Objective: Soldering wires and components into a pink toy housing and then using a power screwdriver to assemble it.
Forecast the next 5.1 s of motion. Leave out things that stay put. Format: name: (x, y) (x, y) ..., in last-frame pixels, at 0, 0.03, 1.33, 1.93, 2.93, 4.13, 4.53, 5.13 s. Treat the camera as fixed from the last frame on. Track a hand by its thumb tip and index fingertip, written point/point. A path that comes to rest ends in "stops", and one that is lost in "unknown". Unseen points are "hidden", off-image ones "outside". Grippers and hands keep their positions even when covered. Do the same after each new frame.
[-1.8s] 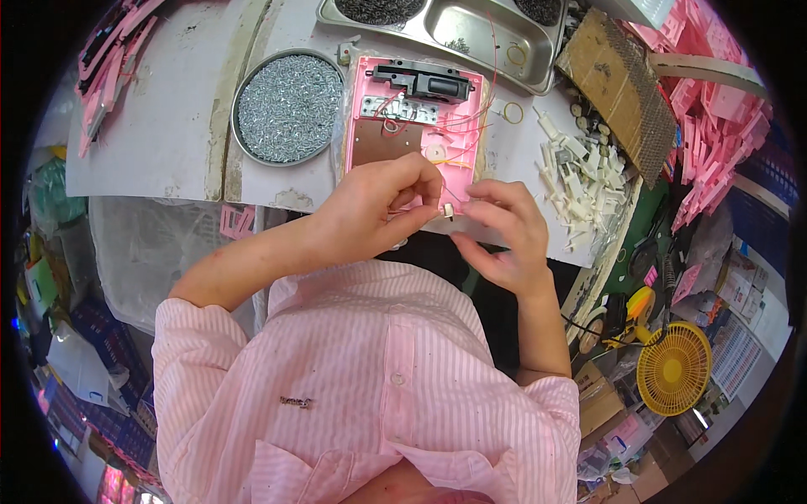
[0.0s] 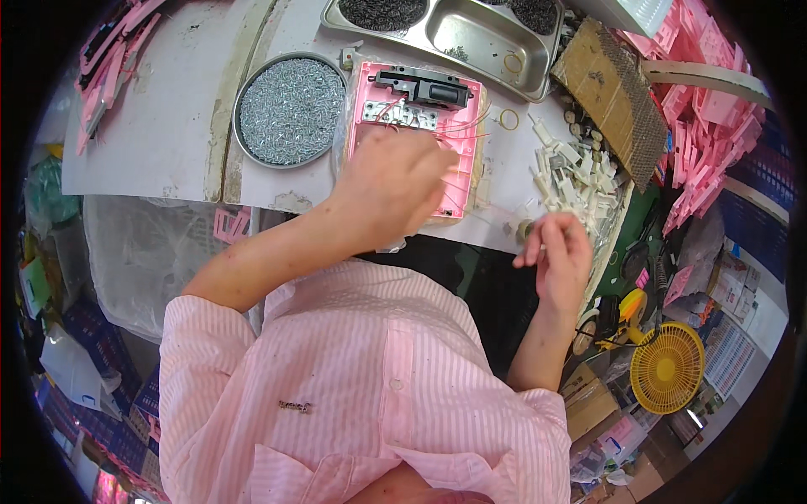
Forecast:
white plastic latch: hidden hidden hidden hidden hidden hidden (565, 145) (479, 126)
small metal spring: hidden hidden hidden hidden hidden hidden (492, 26) (453, 143)
left hand: (440, 190)/(449, 174) (445, 201)/(456, 184) (359, 225)/(355, 211) (362, 224)/(361, 213) (353, 220)/(354, 208) (462, 34)/(462, 29) (482, 27)/(485, 17) (458, 156)/(453, 141)
right hand: (544, 221)/(538, 223) (540, 234)/(535, 236) (362, 224)/(366, 204) unknown

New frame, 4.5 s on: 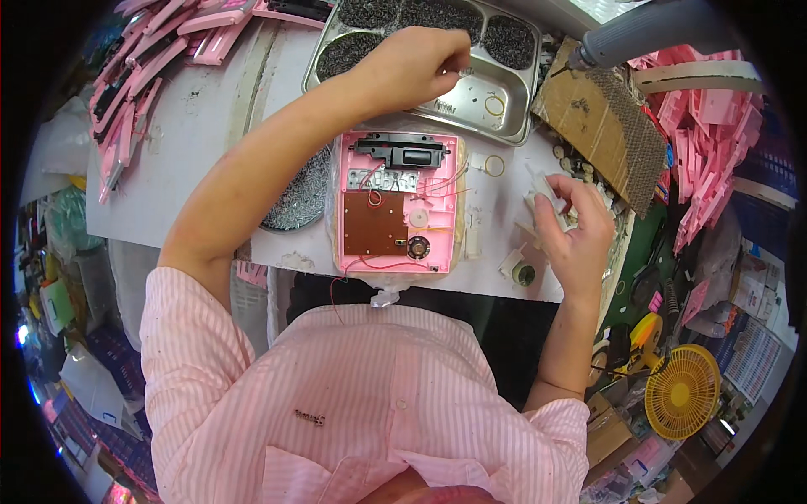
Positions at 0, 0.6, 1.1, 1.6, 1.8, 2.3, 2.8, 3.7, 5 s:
white plastic latch: (545, 189) (447, 189) (452, 147) (445, 230) (431, 256) (486, 222) (435, 218) stops
small metal spring: (464, 72) (426, 208) (418, 211) (411, 213) (428, 213) (464, 213) (414, 216) hidden hidden
left hand: (454, 75)/(456, 64) (431, 220)/(426, 205) (398, 193)/(403, 231) (393, 208)/(407, 214) (416, 254)/(416, 264) (422, 240)/(424, 232) (400, 254)/(405, 241) (409, 258)/(416, 241) (585, 122)/(578, 111)
right hand: (541, 201)/(551, 184) (441, 212)/(447, 175) (445, 157)/(454, 124) (446, 240)/(445, 210) (455, 265)/(445, 243) (489, 239)/(496, 214) (456, 229)/(449, 208) (551, 152)/(554, 147) (612, 150)/(612, 141)

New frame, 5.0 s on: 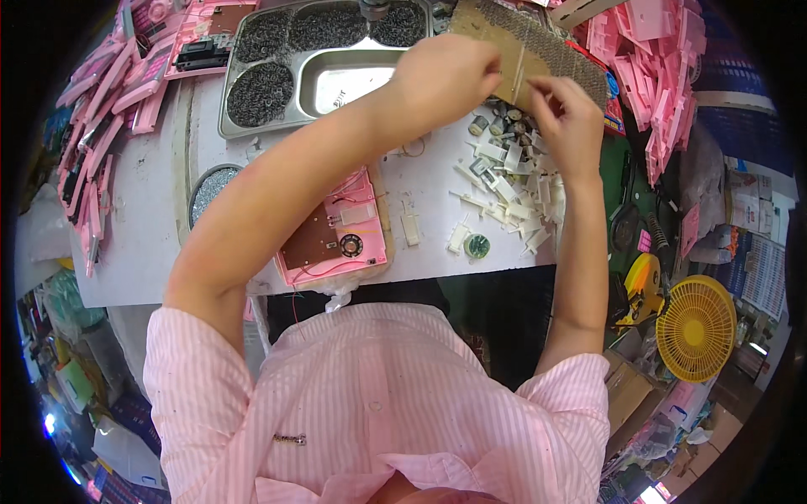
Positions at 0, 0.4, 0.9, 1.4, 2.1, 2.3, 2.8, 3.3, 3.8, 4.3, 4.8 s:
small silver motor: hidden hidden (450, 187) (443, 301) (483, 246) (445, 267) (389, 281) (378, 291) (379, 293) (421, 240) (429, 211)
left hand: (491, 72)/(481, 64) (506, 82)/(504, 78) (419, 156)/(414, 158) (377, 305)/(387, 294) (361, 298)/(362, 286) (376, 298)/(375, 277) (374, 299)/(366, 269) (366, 297)/(354, 289) (356, 294)/(351, 285) (341, 202)/(340, 181) (347, 199)/(345, 190)
right hand: (534, 91)/(532, 83) (494, 136)/(490, 122) (442, 204)/(454, 185) (455, 317)/(469, 307) (491, 257)/(495, 228) (442, 286)/(444, 237) (393, 301)/(385, 253) (385, 299)/(380, 280) (381, 306)/(371, 288) (417, 258)/(424, 227) (432, 226)/(431, 200)

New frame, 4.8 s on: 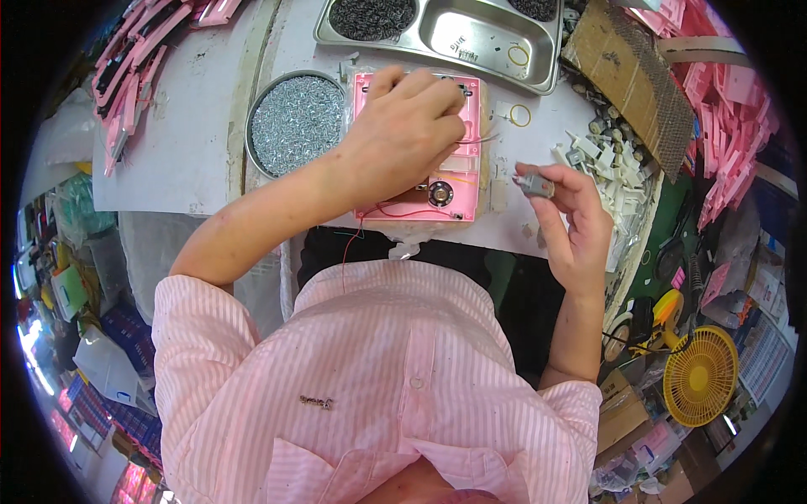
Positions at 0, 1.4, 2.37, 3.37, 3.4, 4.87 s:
small silver motor: (536, 185) hidden hidden (465, 128) stops
black-handled soldering iron: hidden hidden hidden (614, 268) (594, 253) (532, 223)
left hand: (448, 146)/(449, 135) (413, 147)/(413, 139) (431, 156)/(435, 150) (452, 141)/(446, 133) stops
right hand: (531, 201)/(538, 175) (444, 143)/(449, 130) (491, 189)/(494, 177) (616, 275)/(630, 263) (585, 252)/(602, 241) (511, 217)/(528, 200)

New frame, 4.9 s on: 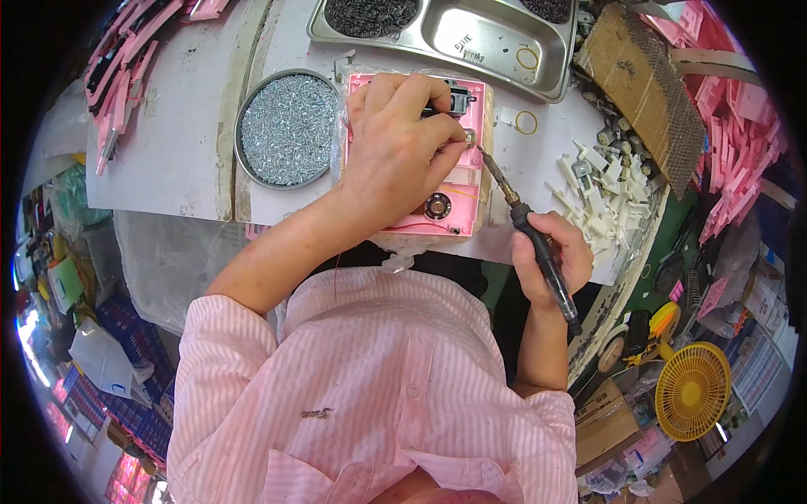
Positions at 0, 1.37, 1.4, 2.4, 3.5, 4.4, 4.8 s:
black-handled soldering iron: (532, 236) (549, 234) (548, 233) (545, 222) (568, 226) (480, 113) (476, 137)
left hand: (457, 150)/(452, 137) (457, 147)/(454, 135) (458, 146)/(454, 134) (465, 140)/(456, 132) (369, 162)/(360, 150) (422, 134)/(423, 132) (417, 121)/(418, 132)
right hand: (512, 232)/(531, 215) (529, 230)/(550, 213) (527, 229)/(549, 212) (520, 220)/(538, 201) (548, 223)/(571, 204) (441, 119)/(451, 65) (446, 138)/(459, 85)

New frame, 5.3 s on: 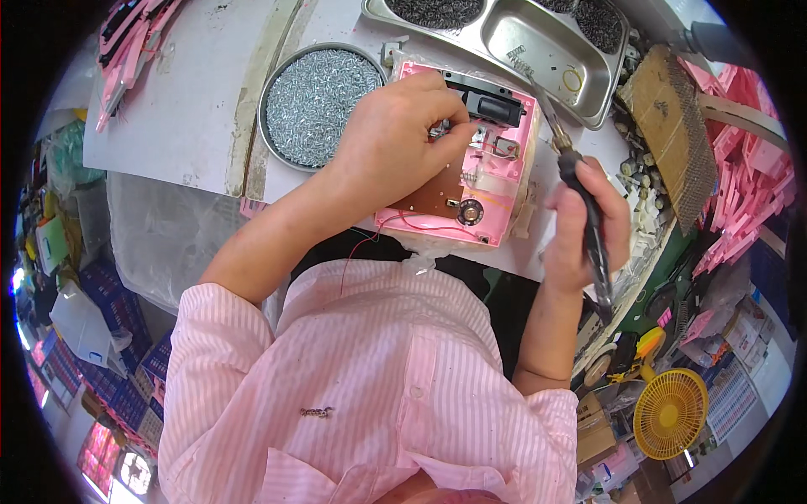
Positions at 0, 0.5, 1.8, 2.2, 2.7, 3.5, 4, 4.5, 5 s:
black-handled soldering iron: (579, 195) (553, 215) (551, 208) (575, 225) (596, 240) (614, 271) (535, 185) (568, 294) (549, 289)
left hand: (466, 128)/(456, 120) (463, 125)/(454, 117) (464, 123)/(452, 119) (464, 122)/(451, 116) (461, 125)/(449, 121) (485, 199)/(488, 189) (475, 188)/(476, 185) (470, 207)/(476, 200) (468, 205)/(474, 196)
right hand: (551, 191)/(577, 165) (537, 211)/(551, 187) (530, 197)/(537, 174) (558, 224)/(572, 202) (582, 243)/(599, 220) (605, 272)/(627, 252) (500, 193)/(530, 148) (555, 289)/(570, 273) (531, 283)/(544, 267)

